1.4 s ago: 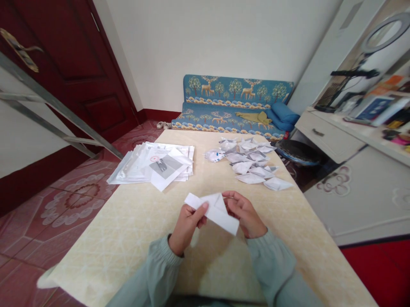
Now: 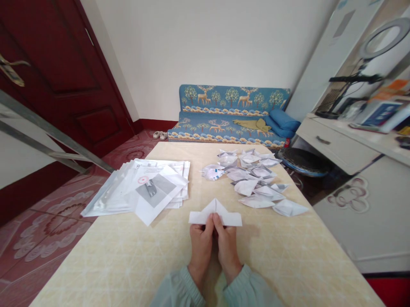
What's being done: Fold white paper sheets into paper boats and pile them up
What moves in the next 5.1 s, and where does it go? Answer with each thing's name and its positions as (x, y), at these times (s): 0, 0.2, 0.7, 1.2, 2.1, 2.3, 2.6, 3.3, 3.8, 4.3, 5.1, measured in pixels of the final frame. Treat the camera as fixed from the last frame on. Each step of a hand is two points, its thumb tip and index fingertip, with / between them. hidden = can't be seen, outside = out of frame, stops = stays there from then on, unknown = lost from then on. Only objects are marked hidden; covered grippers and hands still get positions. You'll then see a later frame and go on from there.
white folded paper sheet: (215, 213) (220, 214) (221, 221) (210, 232) (218, 227) (220, 216) (217, 211) (202, 213) (210, 211) (208, 212) (211, 207)
left hand: (214, 215)/(216, 218) (212, 214)/(214, 222) (215, 220)/(217, 217) (207, 213)/(202, 226) (208, 212)/(209, 215) (218, 224)/(213, 203) (219, 221)/(219, 230) (208, 213)/(208, 216) (211, 216)/(210, 218) stops
right hand: (216, 215)/(214, 216) (220, 215)/(218, 216) (218, 220)/(217, 218) (209, 230)/(207, 226) (221, 216)/(229, 233) (227, 211)/(229, 227) (220, 213)/(218, 224) (214, 219)/(211, 213) (215, 219)/(210, 216) (212, 220)/(208, 216) (213, 222)/(206, 217)

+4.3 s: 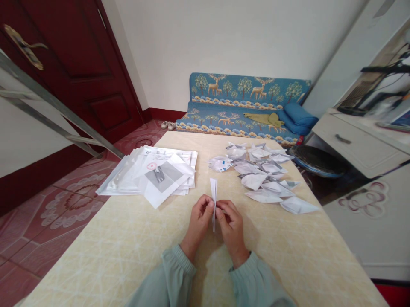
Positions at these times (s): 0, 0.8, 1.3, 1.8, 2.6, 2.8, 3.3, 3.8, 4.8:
white folded paper sheet: (214, 201) (217, 197) (216, 200) (218, 200) (217, 214) (218, 214) (218, 215) (220, 221) (217, 223)
left hand: (214, 203)/(215, 208) (217, 204)/(215, 208) (213, 201)/(214, 209) (222, 208)/(217, 200) (208, 211)/(215, 199) (214, 209)/(214, 200) (213, 211)/(215, 199) (217, 213)/(222, 211) (213, 203)/(213, 205)
right hand: (218, 209)/(214, 205) (219, 211)/(212, 206) (217, 214)/(211, 207) (222, 210)/(218, 210) (225, 213)/(219, 207) (227, 210)/(224, 205) (226, 212)/(222, 207) (223, 208)/(220, 209) (224, 210)/(218, 211)

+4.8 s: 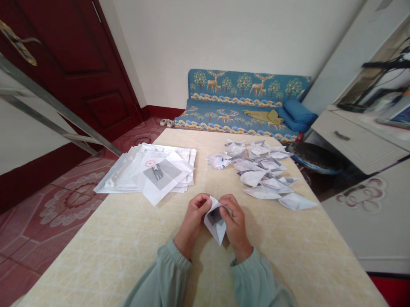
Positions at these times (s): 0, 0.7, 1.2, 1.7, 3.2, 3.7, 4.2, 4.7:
white folded paper sheet: (216, 219) (219, 223) (218, 214) (205, 211) (219, 215) (221, 213) (220, 221) (223, 207)
left hand: (212, 200)/(211, 202) (218, 205)/(217, 204) (215, 204)/(219, 205) (209, 204)/(211, 201) (217, 204)/(217, 206) (220, 208)/(222, 206) (224, 212)/(220, 207) (219, 209)/(217, 211)
right hand: (223, 206)/(217, 208) (223, 205)/(222, 204) (225, 204)/(226, 199) (210, 222)/(206, 222) (223, 204)/(225, 207) (226, 203)/(227, 205) (229, 205)/(219, 202) (242, 195)/(231, 191)

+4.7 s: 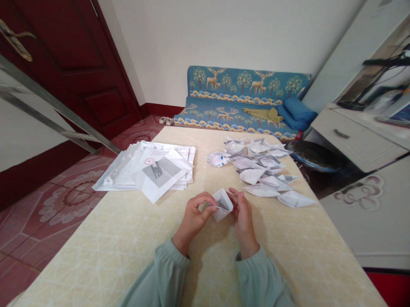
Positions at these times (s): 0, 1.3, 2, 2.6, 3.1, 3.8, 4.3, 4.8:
white folded paper sheet: (222, 205) (208, 203) (209, 207) (212, 209) (212, 211) (213, 214) (215, 208) (216, 211)
left hand: (218, 206)/(216, 208) (207, 196)/(204, 196) (211, 198)/(207, 198) (212, 198)/(212, 201) (215, 200)/(214, 203) (216, 203)/(211, 199) (215, 201)/(212, 199) (210, 197)/(211, 204)
right hand: (241, 193)/(230, 189) (219, 203)/(217, 199) (217, 203)/(220, 198) (223, 200)/(220, 200) (221, 201)/(219, 203) (219, 202)/(218, 205) (225, 199)/(223, 202) (226, 199)/(225, 203)

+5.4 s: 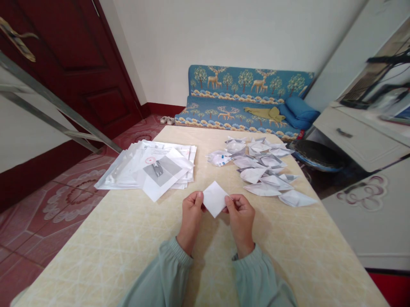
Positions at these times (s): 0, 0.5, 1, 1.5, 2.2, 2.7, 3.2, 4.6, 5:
white folded paper sheet: (215, 199) (214, 207) (217, 228) (217, 202) (218, 211) (216, 209) (212, 200) (217, 198) (218, 198)
left hand: (204, 192)/(205, 205) (208, 194)/(207, 207) (222, 218)/(219, 219) (213, 197)/(211, 201) (218, 202)/(215, 208) (214, 198)/(211, 205) (207, 195)/(207, 197) (209, 211)/(218, 199) (209, 207)/(217, 198)
right hand: (227, 197)/(228, 200) (223, 200)/(223, 204) (219, 211)/(223, 215) (217, 202)/(219, 197) (219, 201)/(219, 203) (223, 198)/(223, 204) (225, 198)/(226, 196) (226, 206)/(219, 198) (228, 206)/(220, 195)

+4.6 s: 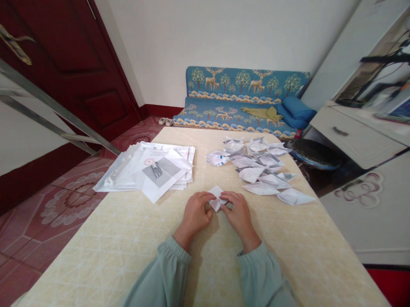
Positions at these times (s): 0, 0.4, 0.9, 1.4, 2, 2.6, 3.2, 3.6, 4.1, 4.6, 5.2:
white folded paper sheet: (217, 198) (217, 198) (216, 204) (216, 204) (216, 205) (217, 205) (217, 205) (217, 206) (216, 206) (220, 206) (222, 211)
left hand: (208, 211)/(217, 199) (208, 207)/(217, 198) (214, 205)/(216, 206) (212, 202)/(212, 201) (214, 197)/(211, 199) (213, 195)/(211, 197) (213, 196)/(210, 197) (214, 198)/(211, 195) (217, 195)/(214, 198) (221, 199)/(221, 197) (223, 204)/(222, 204)
right hand: (225, 205)/(218, 198) (227, 206)/(220, 195) (221, 205)/(219, 207) (221, 201)/(222, 203) (223, 198)/(224, 202) (223, 197)/(223, 201) (224, 197)/(224, 202) (223, 199)/(226, 192) (219, 195)/(217, 192) (227, 193)/(225, 195) (225, 195)/(225, 196)

